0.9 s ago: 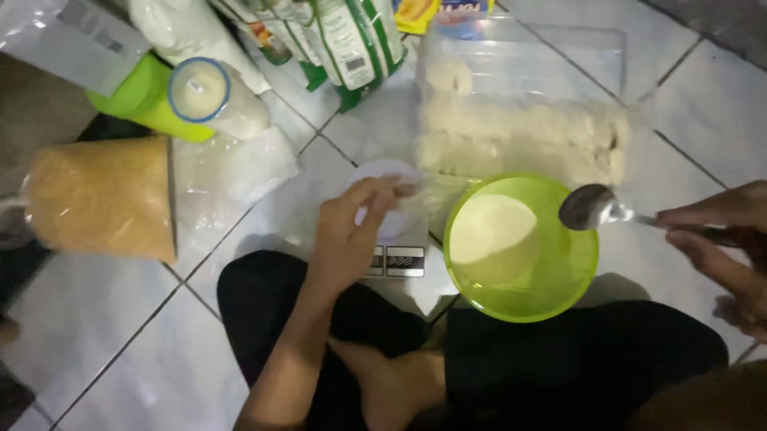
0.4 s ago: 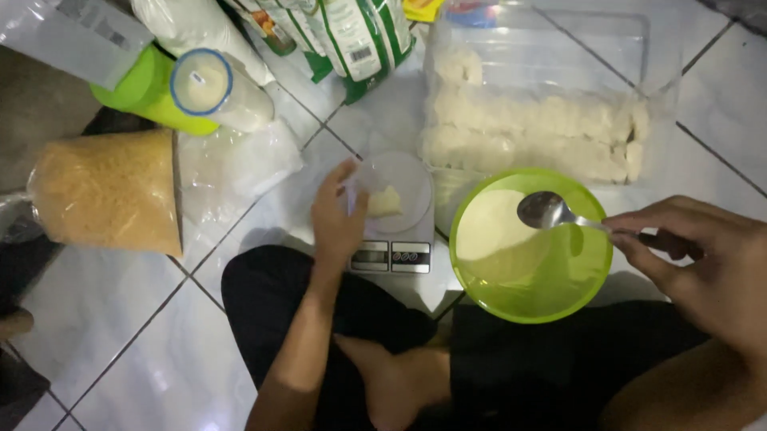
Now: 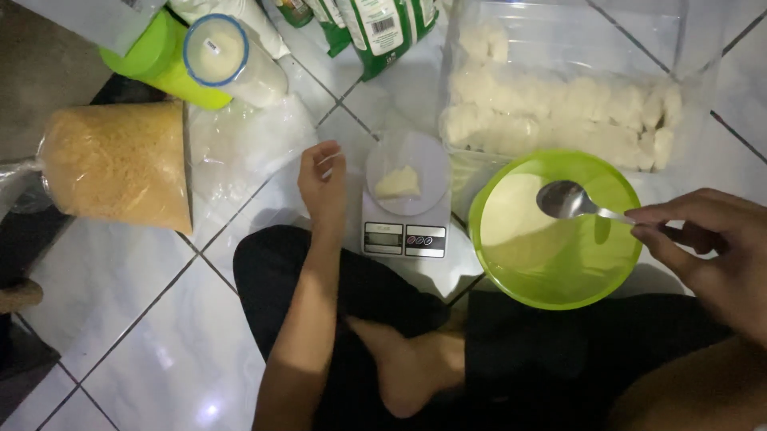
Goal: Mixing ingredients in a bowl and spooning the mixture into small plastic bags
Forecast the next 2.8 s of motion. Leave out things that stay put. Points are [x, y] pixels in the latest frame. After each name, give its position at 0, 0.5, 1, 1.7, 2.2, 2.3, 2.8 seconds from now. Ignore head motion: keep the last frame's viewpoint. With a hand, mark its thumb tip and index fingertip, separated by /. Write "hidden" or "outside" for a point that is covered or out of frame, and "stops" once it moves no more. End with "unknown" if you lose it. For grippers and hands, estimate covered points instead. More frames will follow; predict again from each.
metal spoon: [600, 212] [559, 223] [536, 223] [554, 216] stops
small clear plastic bag of pale powder: [398, 178] [398, 178] [398, 178] [398, 178] [402, 171] [409, 171] [419, 175]
left hand: [339, 157]/[334, 145] [342, 154]/[341, 149] [345, 153]/[346, 152] [370, 154]/[365, 143] [396, 161]/[396, 161] [406, 162]/[403, 164] [418, 176]/[405, 169]
right hand: [634, 231]/[628, 213] [609, 238]/[607, 233] [568, 223]/[570, 231] [677, 200]/[674, 184] [626, 189]/[634, 157] [556, 190]/[569, 137] [434, 171]/[445, 172]

